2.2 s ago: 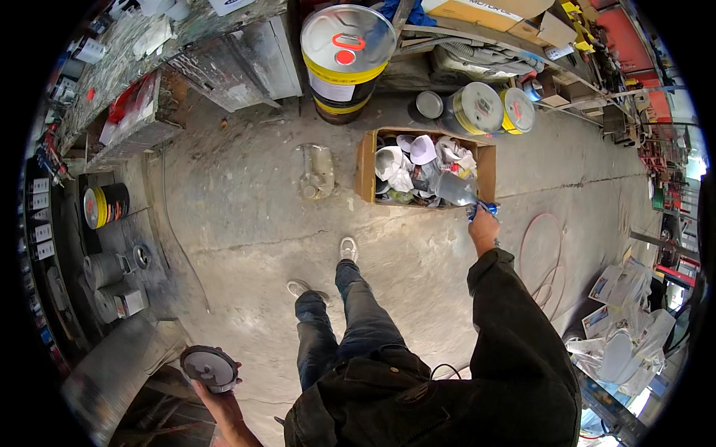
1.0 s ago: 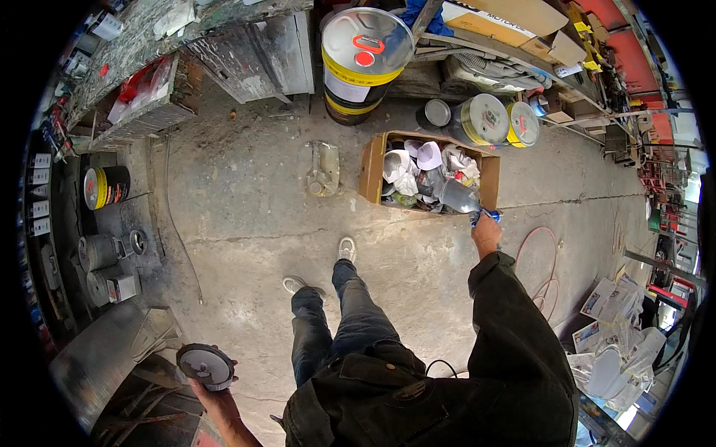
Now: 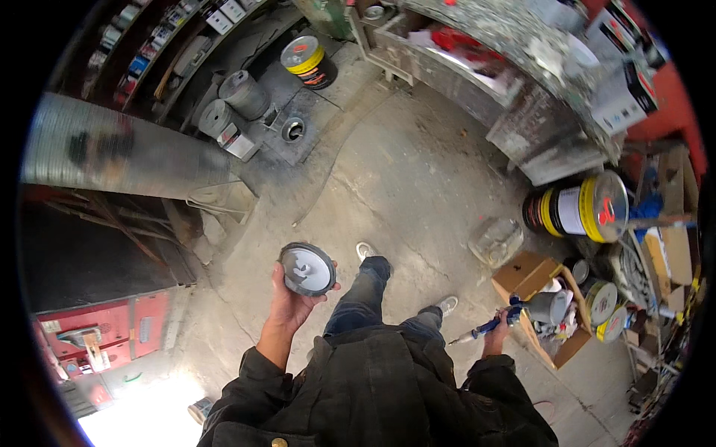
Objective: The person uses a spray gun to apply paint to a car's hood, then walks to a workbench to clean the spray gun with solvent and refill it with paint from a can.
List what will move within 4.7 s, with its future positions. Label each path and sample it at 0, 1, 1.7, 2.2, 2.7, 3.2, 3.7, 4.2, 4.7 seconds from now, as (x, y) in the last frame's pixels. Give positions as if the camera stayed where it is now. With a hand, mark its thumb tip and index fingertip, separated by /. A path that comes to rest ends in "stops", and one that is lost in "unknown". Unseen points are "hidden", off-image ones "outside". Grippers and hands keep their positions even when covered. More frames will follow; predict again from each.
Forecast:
blue spray gun with grey cup: (521, 312) (319, 119) (291, 153) (292, 174) (313, 160) (319, 141) (331, 144) (329, 126) (321, 118)
round grey spray cup lid: (307, 269) (290, 212) (297, 210) stops
black and yellow solvent drum: (309, 63) (309, 63) (309, 63) (309, 63) (307, 63) (303, 89) (309, 97) (301, 82) (291, 82)
left hand: (271, 257)/(312, 248) (286, 217)/(291, 217) (309, 173)/(300, 174) (308, 180)/(308, 182) (316, 171)/(315, 180) (326, 152)/(326, 161) (336, 154)/(338, 165) (336, 137)/(338, 145) (328, 129)/(330, 136)
right hand: (506, 310)/(503, 309) (323, 124)/(324, 120) (303, 163)/(300, 164) (291, 57)/(289, 56) (295, 48)/(300, 47) (296, 90)/(301, 91) (306, 113)/(313, 114) (308, 105)/(316, 104) (305, 104)/(312, 102)

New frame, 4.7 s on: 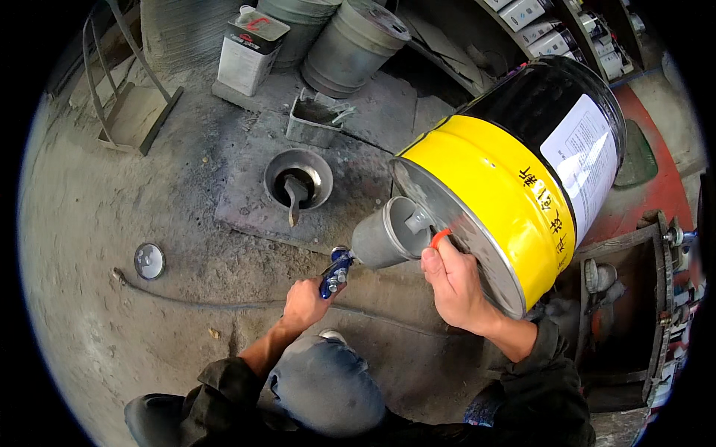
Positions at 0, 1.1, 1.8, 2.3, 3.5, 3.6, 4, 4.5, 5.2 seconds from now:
blue spray gun with grey cup: (359, 251) (349, 253) (360, 234) (169, 246) (171, 322) (173, 323) (188, 300) (168, 297) (161, 291)
round grey spray cup lid: (149, 260) (149, 260) (149, 260) (149, 260) (151, 273) (145, 293) (179, 281) (142, 295) (110, 309)
black and yellow solvent drum: (509, 188) (480, 193) (478, 183) (458, 175) stops
left hand: (341, 286)/(324, 291) (335, 288)/(317, 296) (330, 273)/(313, 277) (166, 296)/(159, 308) (184, 355)/(185, 367) (184, 355)/(184, 359) (191, 348)/(190, 345) (174, 337)/(171, 341) (172, 329)/(171, 332)
right hand: (426, 252)/(432, 265) (440, 228)/(438, 250) (504, 162)/(497, 163) (454, 105)/(463, 89) (176, 293)/(121, 250) (172, 312)/(119, 266) (221, 282)/(159, 284) (180, 308)/(114, 298) (141, 330)/(87, 312)

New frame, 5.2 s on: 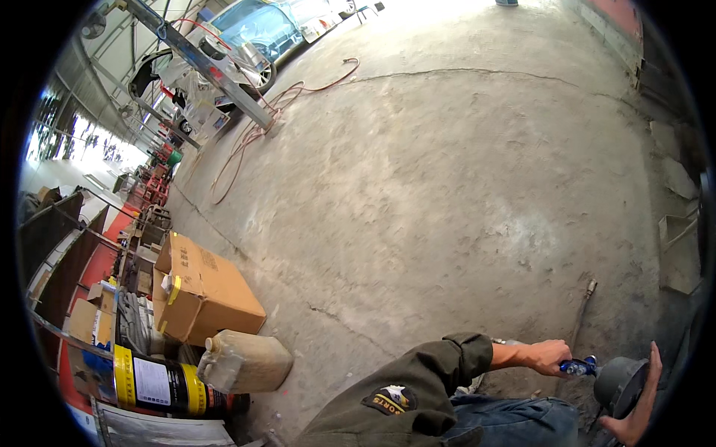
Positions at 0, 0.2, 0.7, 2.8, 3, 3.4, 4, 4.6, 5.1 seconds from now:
blue spray gun with grey cup: (597, 372) (593, 379) (629, 341) hidden hidden hidden hidden hidden hidden
round grey spray cup lid: (635, 389) (626, 396) (671, 334) hidden hidden hidden hidden hidden hidden
air hose with metal coupler: (580, 318) (580, 318) (580, 318) hidden hidden hidden hidden outside hidden
left hand: (566, 377)/(558, 368) (562, 385)/(554, 374) (593, 373)/(594, 361) unknown
right hand: (609, 406)/(640, 359) (600, 411)/(640, 356) (617, 382)/(645, 356) unknown

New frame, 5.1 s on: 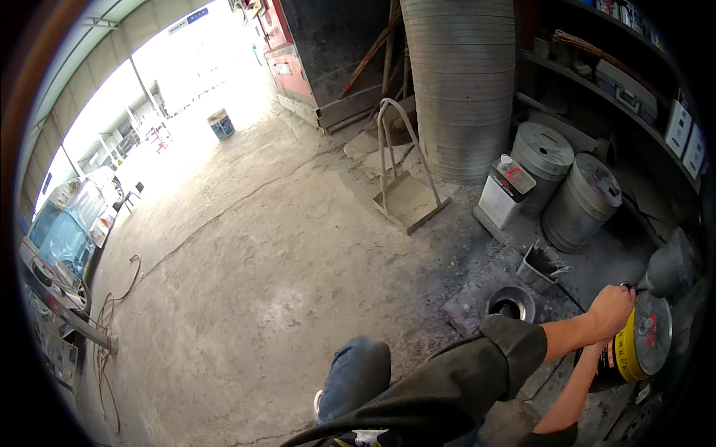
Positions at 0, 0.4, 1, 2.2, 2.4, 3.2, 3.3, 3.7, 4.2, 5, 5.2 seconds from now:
blue spray gun with grey cup: (647, 283) (642, 278) (646, 279) (632, 304) (629, 309) (627, 346) (626, 344) (633, 339) (638, 329) (641, 319) (640, 313)
round grey spray cup lid: (686, 261) (682, 254) (677, 254) (677, 282) (677, 291) (677, 342) (675, 342) (684, 335) hidden hidden hidden
air hose with metal coupler: hidden hidden hidden hidden hidden (526, 408) (524, 406) (510, 396) (457, 364) (453, 354) (446, 349)
left hand: (622, 312)/(625, 295) (613, 319)/(612, 315) (622, 312)/(625, 308) (603, 337)/(604, 331) (598, 342)/(599, 336) (615, 327)/(612, 327) (614, 330)/(612, 328) (582, 349)/(583, 339) (522, 406)/(523, 403) (525, 394)/(532, 388) (524, 387)/(535, 372)
right hand: (603, 292)/(597, 288) (606, 298)/(601, 294) (611, 308)/(607, 304) (598, 320)/(603, 317) (593, 321)/(598, 319) (597, 354)/(602, 349) (599, 353)/(602, 349) (612, 344)/(614, 341) (619, 335)/(620, 334) (624, 322)/(623, 324) (629, 316)/(628, 315)

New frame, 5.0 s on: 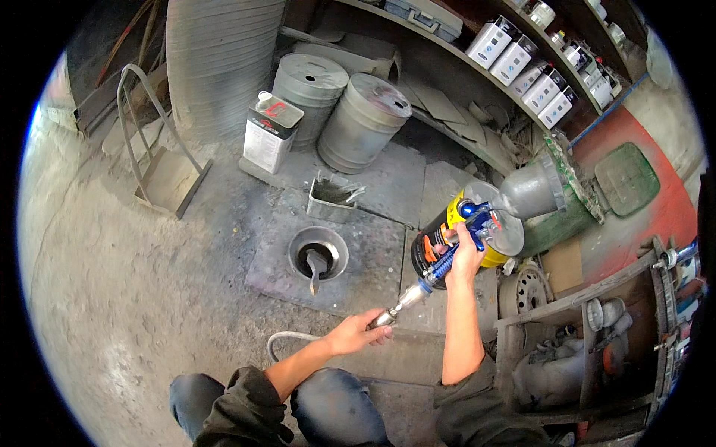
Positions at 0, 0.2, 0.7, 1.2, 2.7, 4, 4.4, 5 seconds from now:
blue spray gun with grey cup: (483, 213) (480, 208) (414, 171) (399, 210) (362, 311) (348, 285) (354, 290) (412, 210)
round grey spray cup lid: (554, 184) (551, 182) (477, 170) (409, 146) (364, 265) (330, 219) (313, 224) (193, 267)
air hose with metal coupler: (285, 335) (281, 335) (250, 346) (268, 384) (225, 360) stops
left hand: (390, 331)/(392, 319) (384, 327)/(385, 306) (299, 300)/(293, 287) (183, 307)/(172, 303) (354, 313)/(384, 273) (326, 267)/(320, 209) (305, 271)/(307, 204) (206, 279)/(180, 251)
right hand: (463, 222)/(462, 223) (466, 214)/(464, 214) (405, 169)/(413, 194) (374, 226)/(385, 237) (373, 324)/(359, 302) (360, 310)/(359, 284) (365, 312)/(364, 289) (408, 234)/(414, 218)

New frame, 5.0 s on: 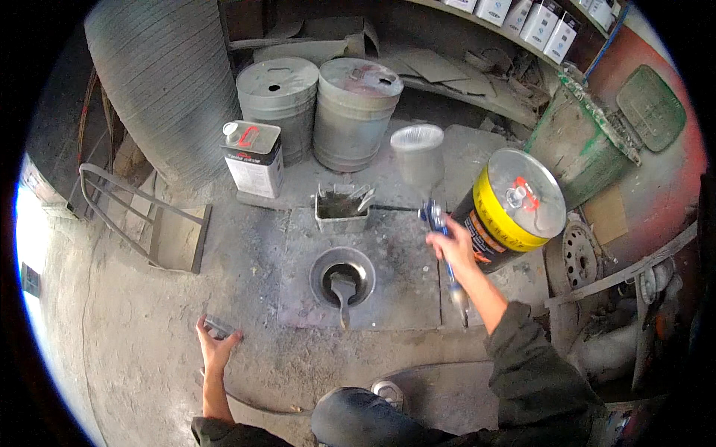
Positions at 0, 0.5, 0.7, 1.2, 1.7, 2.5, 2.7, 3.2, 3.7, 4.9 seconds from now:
blue spray gun with grey cup: (430, 207) (436, 99) (433, 96) (436, 81) (421, 79) (410, 269) (402, 278) (373, 314) (389, 351) (372, 368)
round grey spray cup lid: (218, 327) (205, 359) (200, 366) (207, 363) (217, 364) (231, 375) (229, 383) (241, 383) stops
black and yellow solvent drum: (506, 209) (506, 209) (506, 209) (506, 209) (506, 209) (506, 209) (506, 209) (506, 209) (494, 215) (447, 283)
left hand: (235, 334)/(202, 314) (224, 368)/(190, 346) (221, 372)/(187, 353) (228, 373)/(194, 353) (237, 375)/(204, 356) (242, 388)/(212, 372) (240, 383)/(211, 366) (364, 349)/(359, 339) (376, 371)/(371, 366) (360, 385)/(345, 390)
right hand: (430, 237)/(434, 213) (443, 127)/(445, 106) (450, 115)/(450, 99) (454, 96)/(450, 80) (434, 93)/(435, 82) (396, 290)/(393, 288) (382, 305)/(379, 298) (423, 332)/(422, 312) (512, 173)/(512, 180) (413, 331)/(418, 345)

